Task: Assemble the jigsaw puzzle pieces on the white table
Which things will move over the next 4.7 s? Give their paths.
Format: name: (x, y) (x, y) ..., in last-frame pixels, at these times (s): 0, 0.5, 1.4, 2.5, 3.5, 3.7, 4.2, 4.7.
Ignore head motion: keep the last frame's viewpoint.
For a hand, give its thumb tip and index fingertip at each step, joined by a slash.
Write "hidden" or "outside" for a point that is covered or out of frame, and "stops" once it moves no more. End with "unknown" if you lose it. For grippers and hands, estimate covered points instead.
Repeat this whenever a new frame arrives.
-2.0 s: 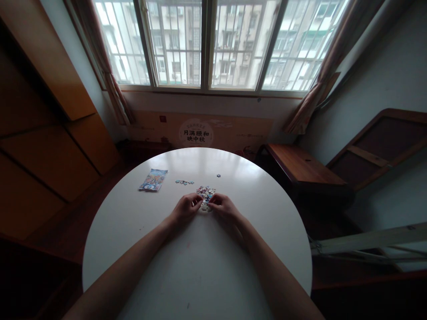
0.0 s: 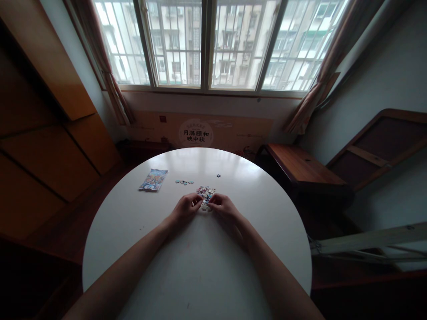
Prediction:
small blue jigsaw piece: (207, 200) (206, 200) (206, 200) (207, 200) (208, 199) (221, 190) (232, 191) (228, 189)
left hand: (202, 202)/(203, 203) (202, 203)/(203, 203) (202, 202)/(203, 203) (202, 202)/(203, 203) (202, 201)/(205, 197) (202, 201)/(205, 192) (201, 203)/(205, 202) (203, 202)/(207, 202)
right hand: (208, 205)/(210, 205) (208, 205)/(210, 205) (208, 205)/(210, 204) (208, 205)/(210, 205) (208, 201)/(211, 202) (222, 192)/(223, 194) (234, 193)/(234, 195) (226, 193)/(227, 193)

